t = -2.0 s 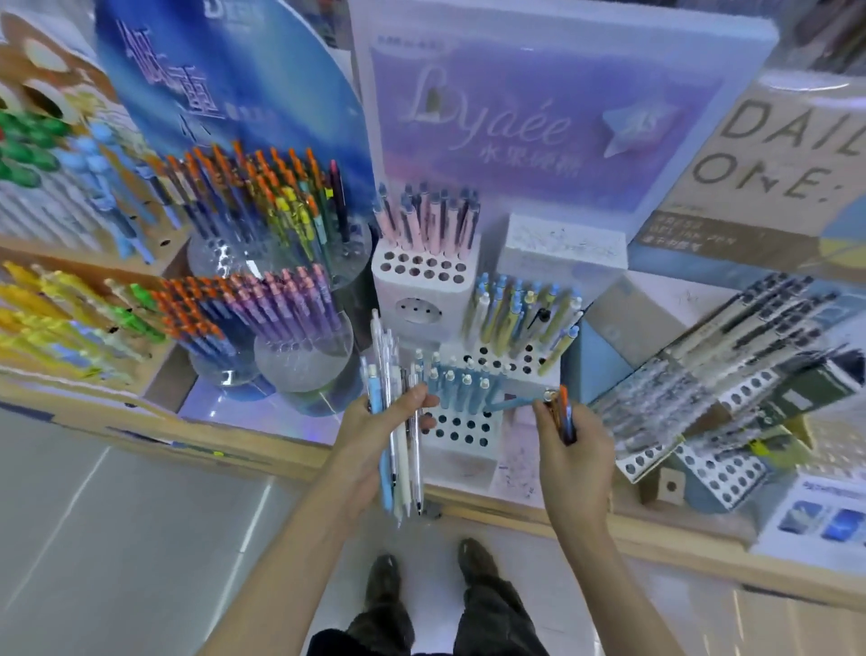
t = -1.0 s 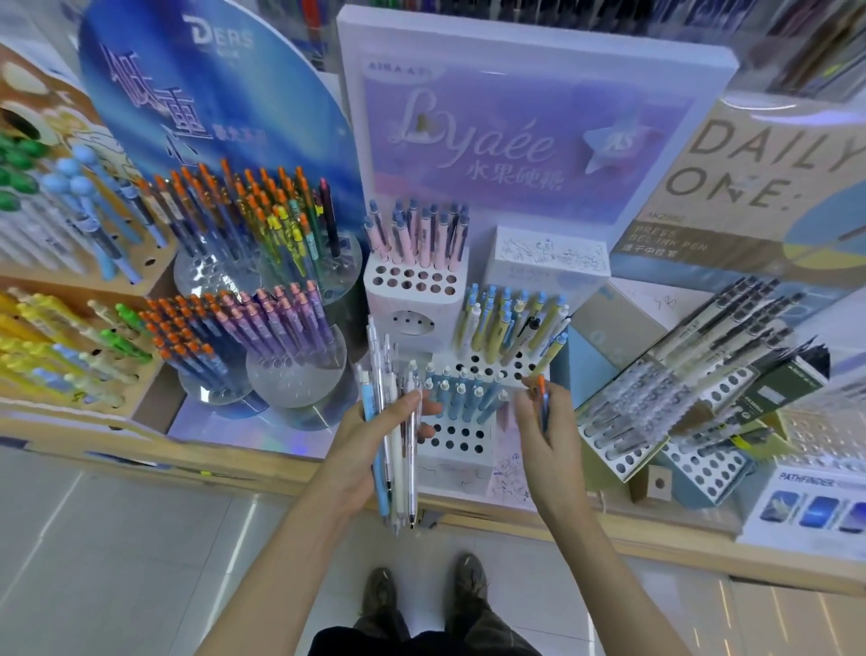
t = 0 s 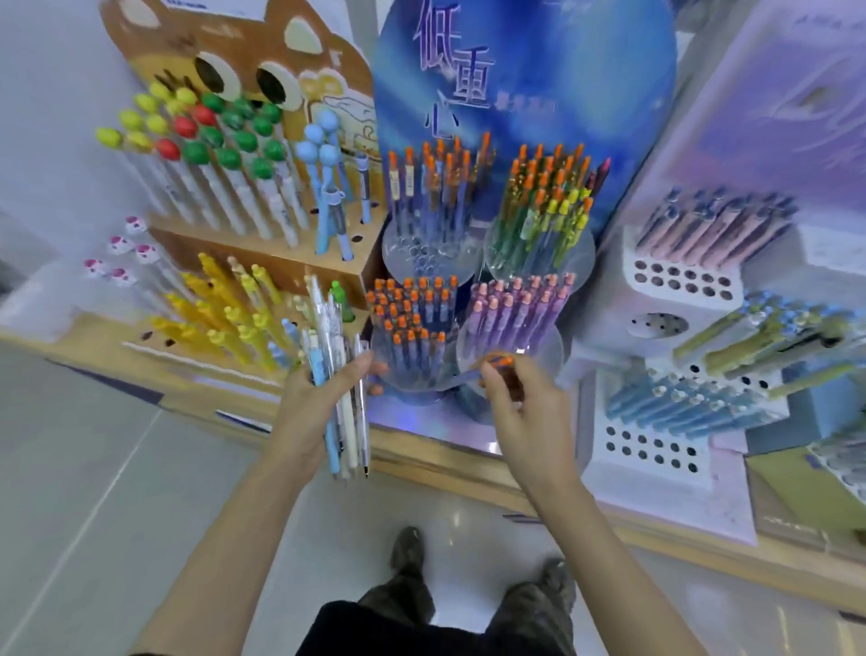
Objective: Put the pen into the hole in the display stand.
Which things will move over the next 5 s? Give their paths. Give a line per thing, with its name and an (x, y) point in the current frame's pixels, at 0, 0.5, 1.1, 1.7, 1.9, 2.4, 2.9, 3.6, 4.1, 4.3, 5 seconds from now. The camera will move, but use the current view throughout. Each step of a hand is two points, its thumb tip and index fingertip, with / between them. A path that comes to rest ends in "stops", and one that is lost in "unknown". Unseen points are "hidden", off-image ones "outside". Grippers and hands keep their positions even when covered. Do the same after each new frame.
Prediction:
bunch of pens: (340, 385) (329, 383) (336, 379) (396, 384) (425, 387) (600, 406) (815, 431) outside outside outside outside
blue pen with orange top: (467, 376) (432, 374) (425, 362) hidden hidden hidden hidden hidden hidden hidden hidden
clear gel pen: (363, 410) (348, 408) (358, 403) (404, 418) (463, 397) (664, 421) outside outside outside outside outside
light blue pen: (325, 403) (314, 404) (319, 399) (381, 395) (406, 407) (581, 419) (794, 440) outside outside outside outside
left hand: (370, 357)/(373, 358) (359, 359)/(368, 359) (365, 355)/(371, 351) (439, 365)/(449, 373) (482, 380)/(475, 386) (661, 398)/(652, 409) (855, 410)/(853, 442) outside outside outside outside
right hand: (486, 366)/(481, 367) (439, 371)/(438, 369) (421, 354)/(433, 362) (449, 353)/(446, 350) (515, 339)/(513, 339) (703, 377)/(711, 381) outside outside outside outside outside

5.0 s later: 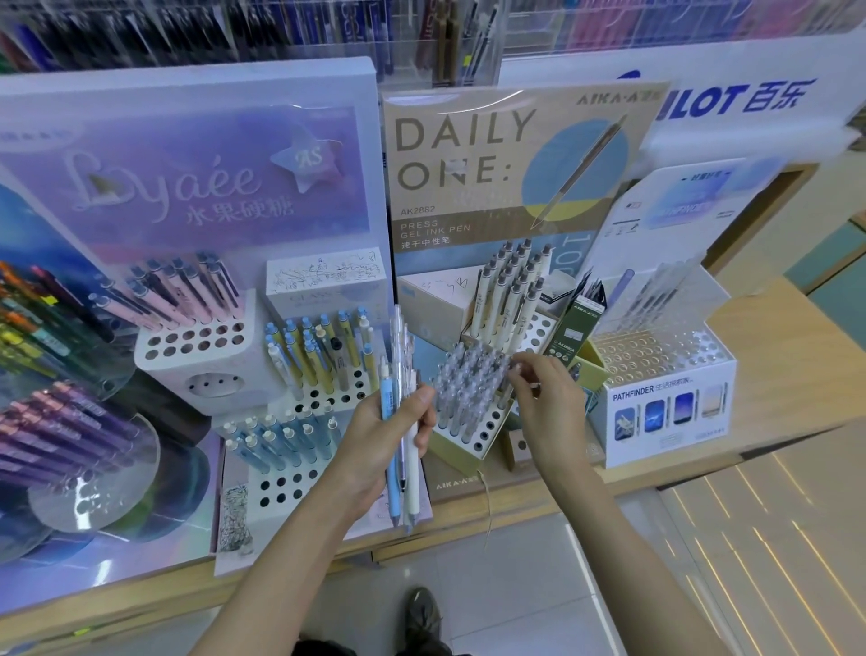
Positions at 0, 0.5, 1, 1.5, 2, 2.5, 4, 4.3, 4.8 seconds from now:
bunch of pens: (401, 422) (400, 428) (417, 406) (471, 370) (486, 382) (487, 381) (493, 359) (496, 368) (478, 367)
white gel pen: hidden (409, 435) (460, 407) (557, 303) (538, 291) (524, 307) (532, 303) stops
white gel pen: hidden hidden (430, 453) (488, 407) (510, 414) (510, 412) (578, 257) (565, 272) (548, 290)
light blue pen: (390, 444) (389, 442) (407, 418) (464, 384) (482, 395) (483, 394) (499, 388) (500, 393) (483, 394)
left hand: (434, 392)/(437, 413) (439, 398)/(441, 397) (448, 373)/(458, 384) (493, 338)/(500, 347) (499, 340)/(509, 343) (500, 339)/(508, 342) (523, 319)/(524, 331) (520, 324)/(525, 342) (512, 325)/(488, 340)
right hand: (514, 372)/(512, 359) (423, 375)/(424, 371) (493, 352)/(491, 348) (587, 255)/(585, 239) (556, 260)/(548, 249) (544, 288)/(533, 269) (565, 249)/(579, 250) (548, 265)/(569, 269) (540, 293)/(549, 304)

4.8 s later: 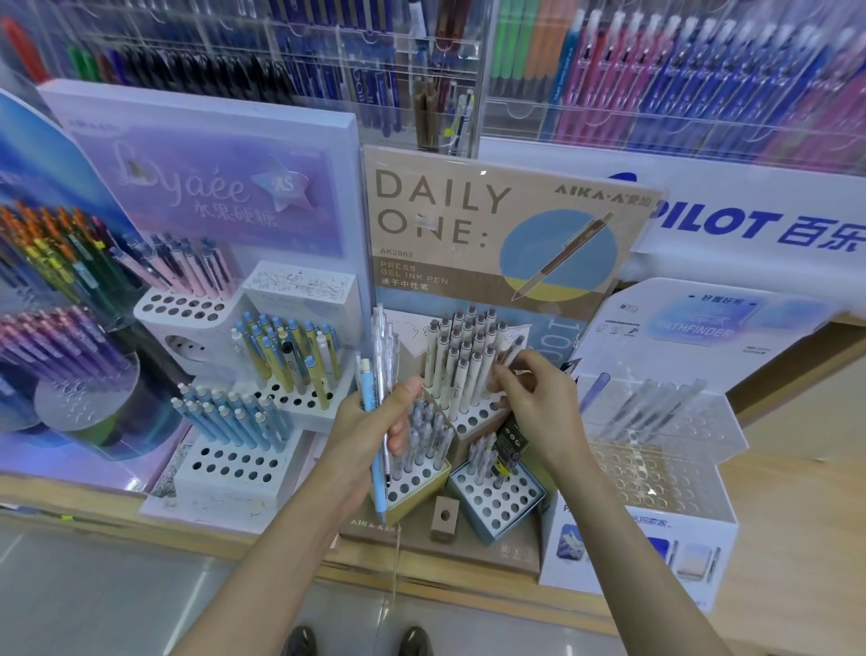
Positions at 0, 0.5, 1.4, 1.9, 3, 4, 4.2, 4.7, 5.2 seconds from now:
bunch of pens: (380, 413) (382, 411) (376, 431) (295, 443) (290, 458) (313, 476) (309, 481) (300, 482) (297, 484)
clear gel pen: hidden hidden (404, 400) (369, 397) (422, 458) hidden hidden hidden hidden
light blue pen: (374, 440) (375, 437) (367, 449) (290, 465) (275, 479) (304, 483) (300, 488) (280, 493) (275, 491)
left hand: (419, 382)/(413, 391) (419, 383)/(415, 395) (406, 393)/(429, 404) (313, 396)/(339, 407) (322, 423)/(317, 438) (344, 430)/(353, 443) (336, 426)/(345, 448) (331, 434)/(347, 453) (336, 447)/(341, 441)
right hand: (496, 366)/(502, 379) (498, 367)/(493, 370) (409, 366)/(409, 371) (383, 352)/(389, 387) (435, 457)/(441, 442) (439, 434)/(431, 458) (438, 451)/(433, 457) (415, 460)/(424, 454) (417, 456)/(435, 451)

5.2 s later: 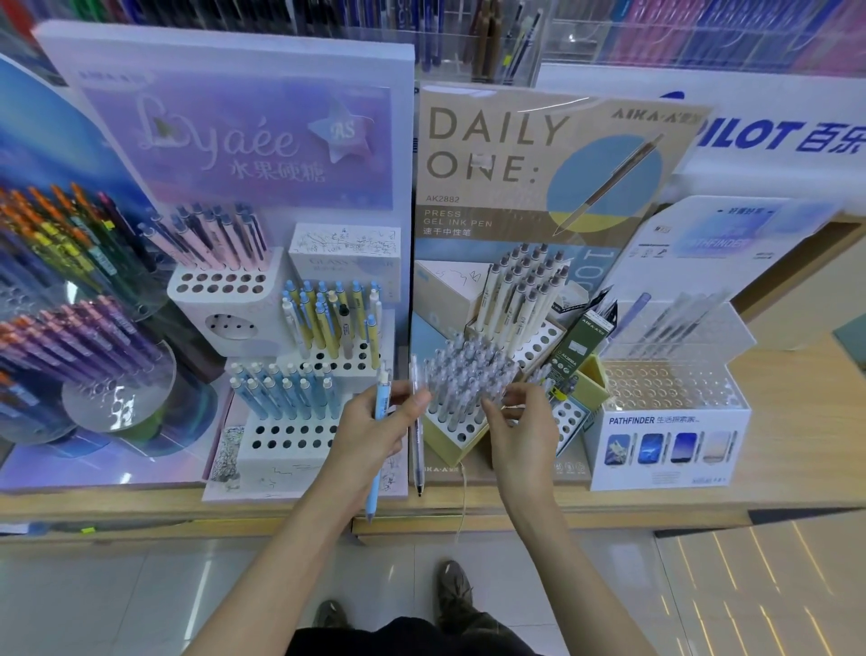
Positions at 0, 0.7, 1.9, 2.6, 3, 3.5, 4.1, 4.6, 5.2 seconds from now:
bunch of pens: (395, 436) (368, 445) (382, 428) hidden hidden hidden hidden hidden hidden
clear gel pen: (418, 430) (456, 411) (474, 413) hidden hidden hidden hidden hidden hidden
clear gel pen: hidden hidden (392, 396) (419, 438) (487, 408) (478, 419) (468, 423) hidden hidden
light blue pen: (376, 445) (363, 459) (374, 444) (388, 458) (378, 443) (374, 441) (355, 444) (332, 452) (320, 421)
left hand: (432, 394)/(421, 391) (396, 393)/(416, 407) (404, 396)/(400, 410) (438, 398)/(455, 411) (405, 386)/(421, 409) (374, 399)/(369, 399) (362, 421)/(363, 412) (331, 435)/(324, 423) (269, 450)/(275, 425)
right hand: (487, 394)/(502, 387) (453, 370)/(478, 391) (480, 409)/(485, 406) (453, 391)/(440, 395) (486, 385)/(509, 405) (470, 410)/(496, 427) (463, 415)/(475, 424) (405, 444)/(409, 446) (318, 413)/(318, 416)

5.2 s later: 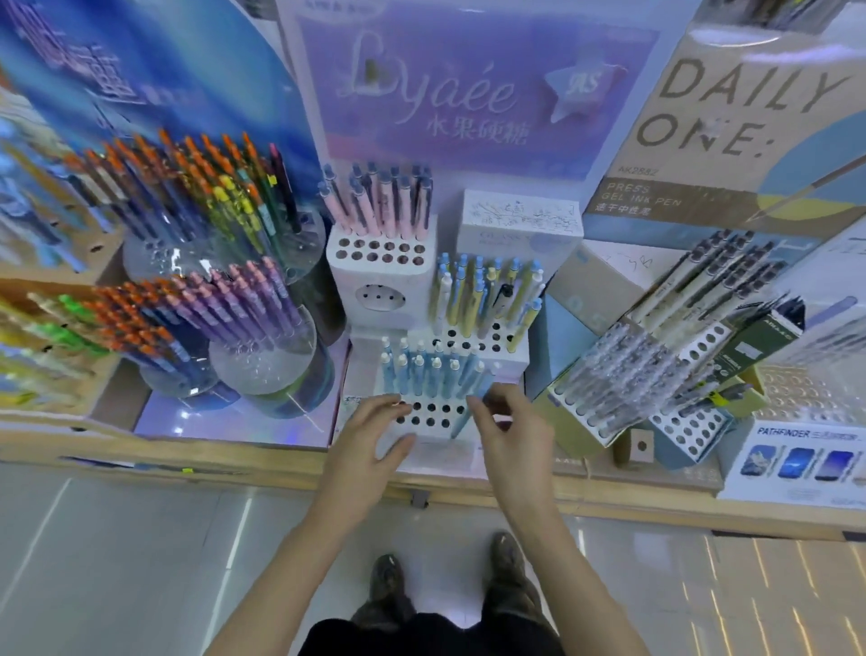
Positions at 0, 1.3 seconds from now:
left hand: (412, 429)/(416, 404) (410, 450)/(424, 416)

